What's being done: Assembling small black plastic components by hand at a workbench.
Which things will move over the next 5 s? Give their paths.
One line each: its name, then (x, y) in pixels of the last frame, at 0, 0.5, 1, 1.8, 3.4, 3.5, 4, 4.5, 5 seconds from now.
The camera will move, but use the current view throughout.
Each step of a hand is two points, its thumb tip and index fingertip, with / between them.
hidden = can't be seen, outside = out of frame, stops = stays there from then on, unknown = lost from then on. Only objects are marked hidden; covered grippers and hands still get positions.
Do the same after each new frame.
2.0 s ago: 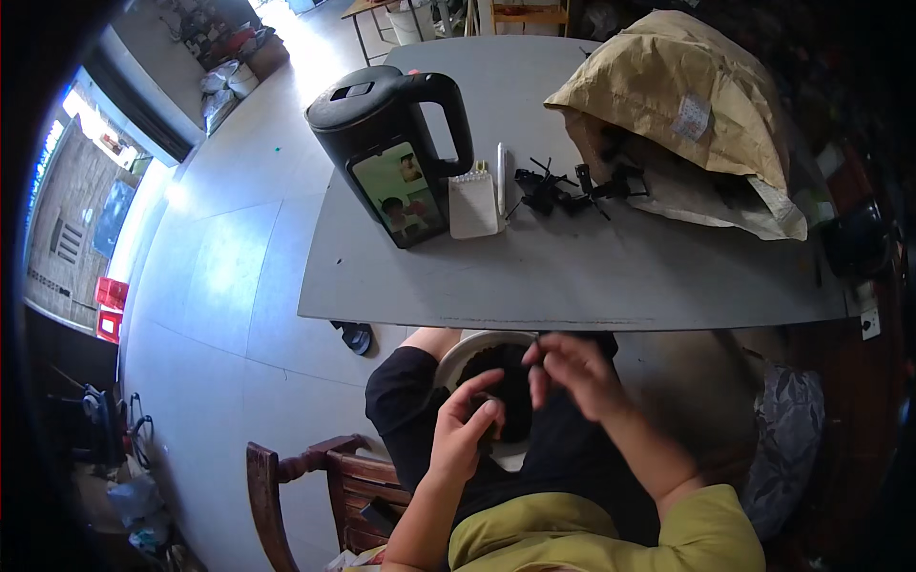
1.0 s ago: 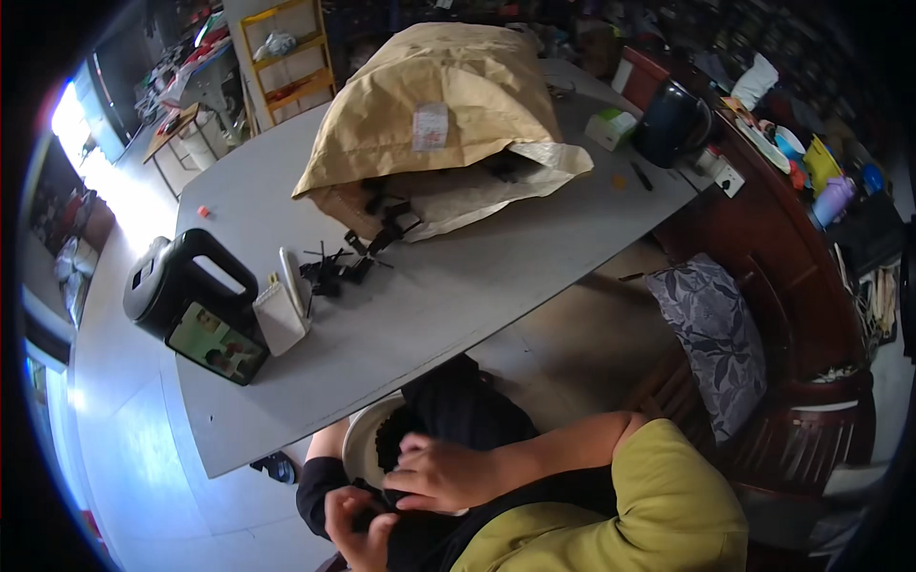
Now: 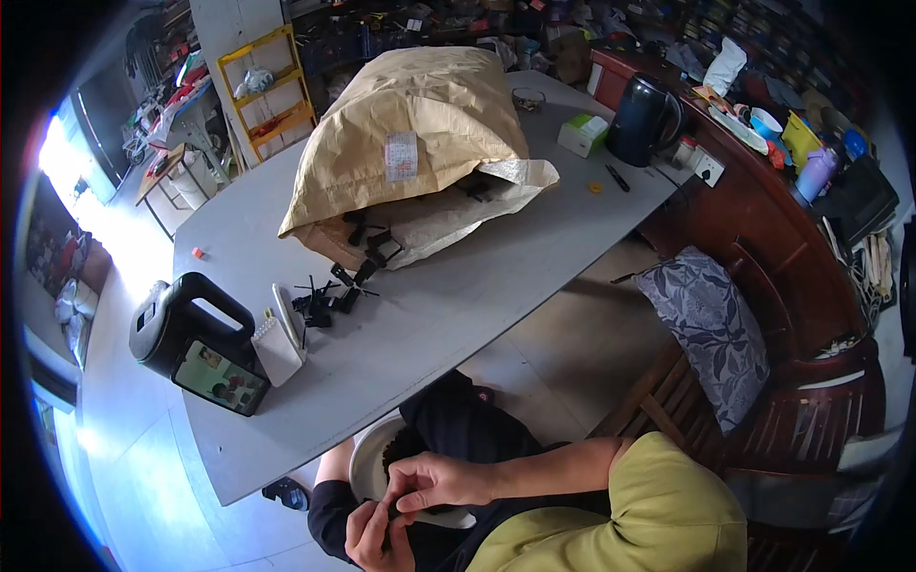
small black plastic part: (365, 270) (365, 270) (365, 270) (369, 322) (390, 513) (392, 513) (418, 547) hidden hidden
small black plastic part: (342, 275) (342, 275) (342, 275) (342, 275) (342, 275) (342, 275) (342, 275) (363, 326) (375, 508)
left hand: (395, 517)/(383, 502) (397, 516)/(384, 503) (407, 509)/(389, 492) (374, 516)/(363, 498) (420, 516)/(396, 509) (422, 517)/(398, 511) (443, 554)/(424, 542) (372, 525)/(386, 530) (398, 509)/(386, 499)
right hand: (400, 508)/(399, 502) (398, 499)/(399, 498) (404, 496)/(400, 492) (374, 326)/(363, 314) (391, 493)/(395, 508) (394, 497)/(398, 511) (436, 549)/(441, 547) (371, 344)/(364, 336) (402, 498)/(406, 500)

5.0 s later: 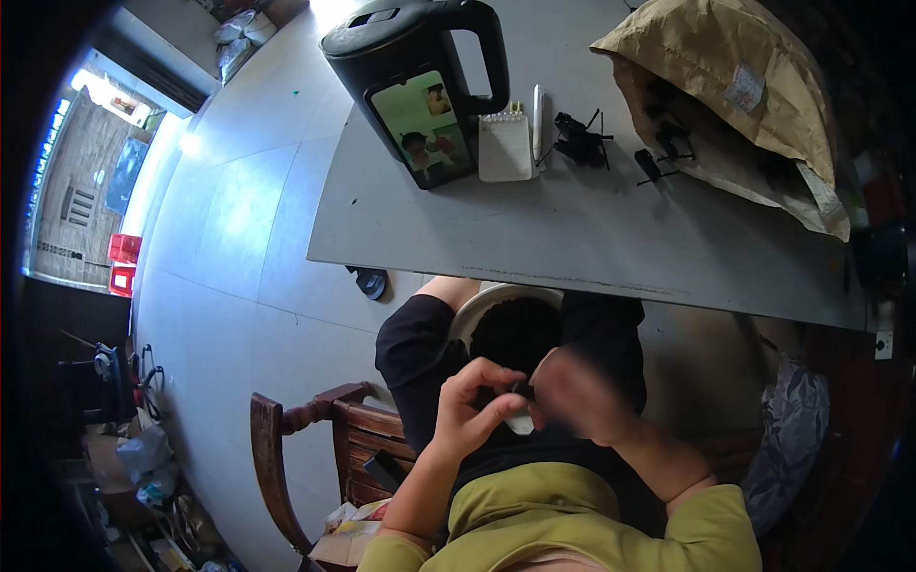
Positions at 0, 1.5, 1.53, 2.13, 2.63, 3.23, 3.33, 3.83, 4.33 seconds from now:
small black plastic part: (522, 389) (532, 414) (533, 414) (489, 392) hidden hidden hidden hidden hidden
small black plastic part: (648, 166) (648, 166) (648, 166) (648, 166) (527, 375) (504, 409) (518, 402) (516, 418) hidden
left hand: (526, 397)/(519, 376) (522, 422)/(527, 398) (522, 423)/(528, 399) (469, 383)/(491, 371) (521, 382)/(519, 355) (489, 394)/(476, 382) (501, 399)/(499, 362) (518, 409)/(502, 394) (505, 462)/(501, 440)
right hand: (551, 394)/(543, 394) (534, 424)/(533, 407) (533, 425)/(534, 408) (641, 206)/(643, 185) (555, 397)/(552, 397) (504, 386)/(511, 385) (521, 380)/(521, 377) (513, 387)/(502, 395) (526, 454)/(511, 467)

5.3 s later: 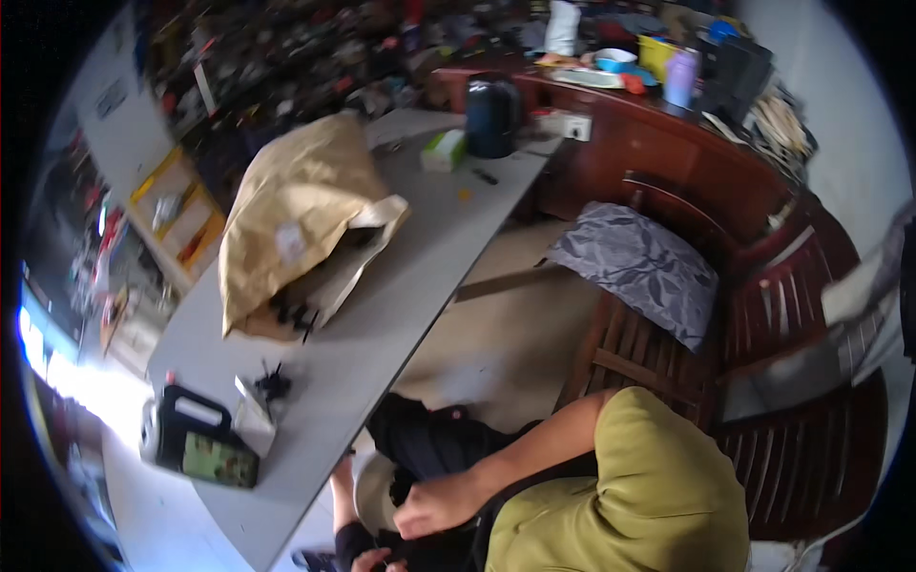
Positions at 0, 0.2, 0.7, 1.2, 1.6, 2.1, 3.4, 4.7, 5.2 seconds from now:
small black plastic part: hidden hidden hidden (287, 299) (365, 517) (379, 531) (413, 538) hidden hidden
small black plastic part: hidden hidden hidden hidden hidden hidden hidden (305, 334) (342, 478)
small black plastic part: hidden hidden hidden hidden hidden hidden (242, 391) (282, 351) (282, 350)
left hand: (404, 561)/(392, 554) (403, 556)/(395, 546) (413, 549)/(426, 548) (394, 552)/(388, 545) (366, 531)/(345, 522) (392, 540)/(365, 532) (422, 545)/(401, 535) (412, 507)/(386, 489) (379, 508)/(343, 508)
right hand: (406, 538)/(419, 533) (405, 486)/(404, 478) (297, 332)/(281, 327) (286, 304)/(281, 286) (352, 500)/(372, 517) (388, 528)/(371, 514) (413, 535)/(426, 544) (305, 338)/(295, 328) (338, 485)/(342, 484)

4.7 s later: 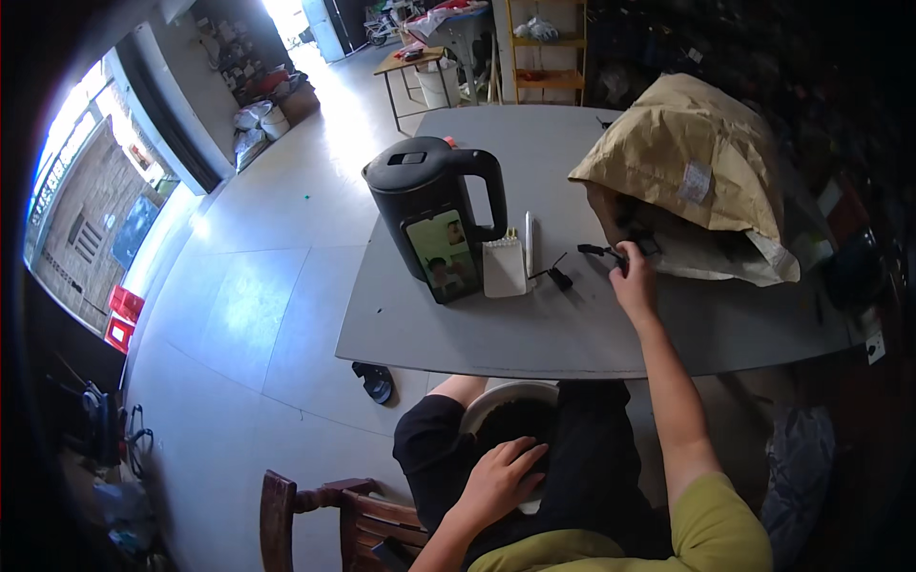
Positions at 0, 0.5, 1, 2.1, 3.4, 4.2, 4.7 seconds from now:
small black plastic part: (621, 262) (544, 408) (526, 474) (529, 495) hidden hidden hidden
small black plastic part: (560, 277) (560, 277) (560, 277) (560, 277) (565, 270) (539, 451) (560, 481)
left hand: (541, 473)/(546, 443) (528, 452)/(505, 422) (525, 485)/(525, 462) (534, 508)/(531, 478) (503, 497)/(503, 493) (492, 437)/(498, 428) (519, 476)/(527, 459)
right hand: (618, 263)/(619, 248) (533, 409)/(536, 410) (535, 478)/(534, 469) (531, 485)/(520, 483) (561, 279)/(573, 267) (529, 478)/(528, 435) (531, 477)/(546, 470)

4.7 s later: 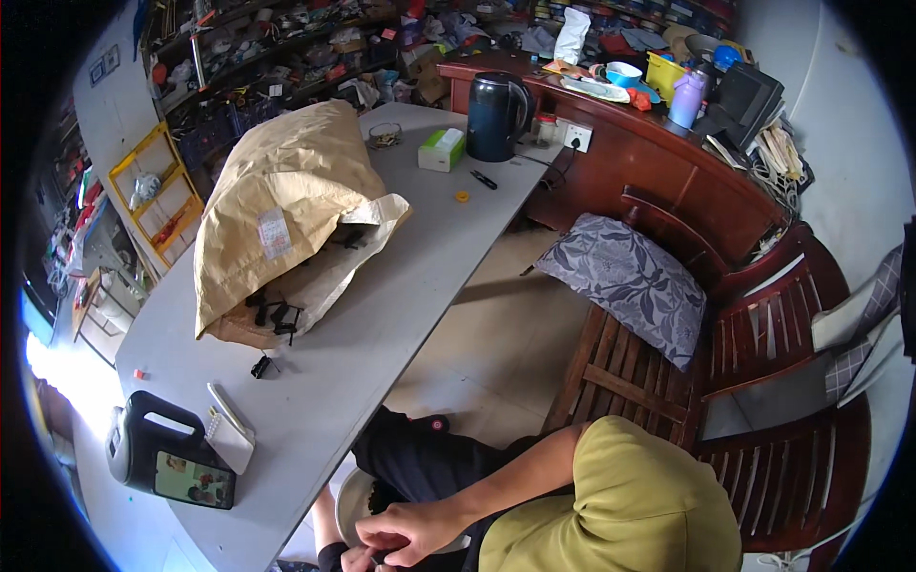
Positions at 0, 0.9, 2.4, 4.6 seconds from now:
small black plastic part: (262, 366) (262, 366) (262, 366) (387, 558)
left hand: (380, 565)/(372, 549) (414, 554)/(385, 545) (376, 561)/(362, 557) (391, 563)/(355, 548)

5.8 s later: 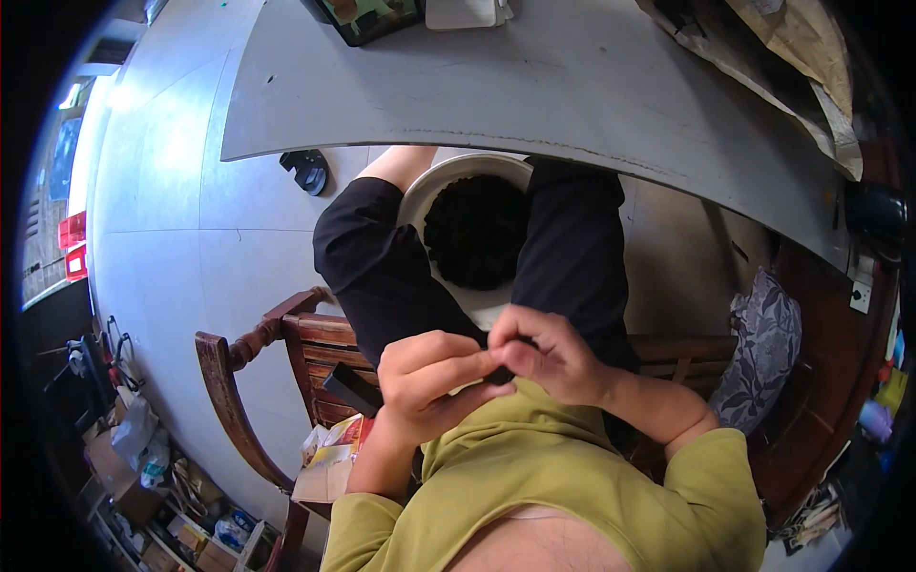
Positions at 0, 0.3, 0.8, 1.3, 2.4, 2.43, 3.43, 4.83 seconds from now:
small black plastic part: (502, 372) (512, 424) (520, 350) (500, 355) hidden hidden hidden hidden
bunch of black plastic parts: hidden (679, 8) (679, 8) outside (581, 52) stops
left hand: (508, 391)/(497, 358) (500, 434)/(506, 407) (427, 344)/(447, 315) (424, 320)/(443, 334) (458, 313)/(456, 291) (461, 311)/(458, 284) (494, 319)/(489, 301) (506, 371)/(506, 344)
right hand: (504, 360)/(489, 356) (508, 437)/(511, 415) (634, 58)/(642, 34) outside (626, 116)/(620, 108) (625, 118)/(622, 110) (507, 311)/(508, 290) (512, 365)/(516, 342)

